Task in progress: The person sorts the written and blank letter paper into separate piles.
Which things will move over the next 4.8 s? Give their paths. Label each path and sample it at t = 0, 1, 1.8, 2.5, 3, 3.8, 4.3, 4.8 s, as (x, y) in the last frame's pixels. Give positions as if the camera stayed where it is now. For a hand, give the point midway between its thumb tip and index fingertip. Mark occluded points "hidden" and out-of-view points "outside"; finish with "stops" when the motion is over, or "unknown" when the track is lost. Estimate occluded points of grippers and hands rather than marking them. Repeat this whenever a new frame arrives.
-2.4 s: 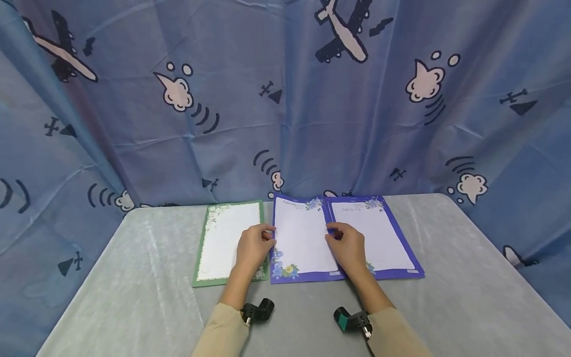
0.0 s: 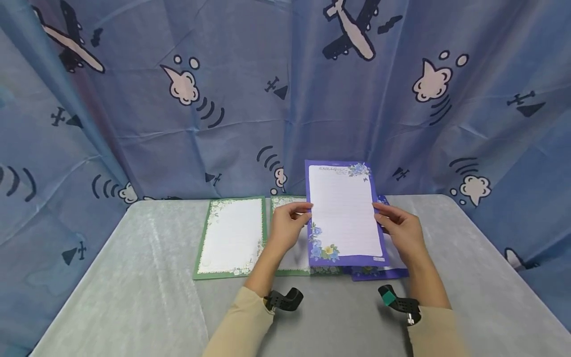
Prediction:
purple-bordered floral letter paper: (344, 212) (372, 232) stops
green-bordered floral letter paper: (296, 243) (296, 243) (296, 243) (296, 243) (296, 243) (301, 232) (300, 230) (299, 221)
left hand: (321, 210) (354, 231) (355, 239) (340, 226) (296, 221) (286, 228) (289, 227) (288, 220)
right hand: (385, 208) (412, 222) (405, 229) (388, 216) (341, 224) (335, 231) (338, 227) (342, 220)

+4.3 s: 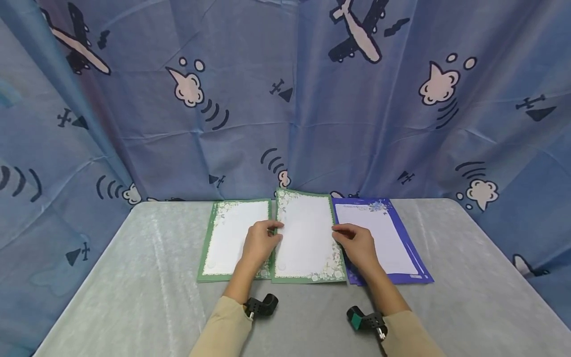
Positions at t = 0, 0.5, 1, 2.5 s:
green-bordered floral letter paper: (307, 236) (308, 227) (303, 227) (238, 238)
left hand: (292, 230) (291, 223) (284, 217) (225, 228)
right hand: (342, 231) (346, 223) (344, 220) (276, 228)

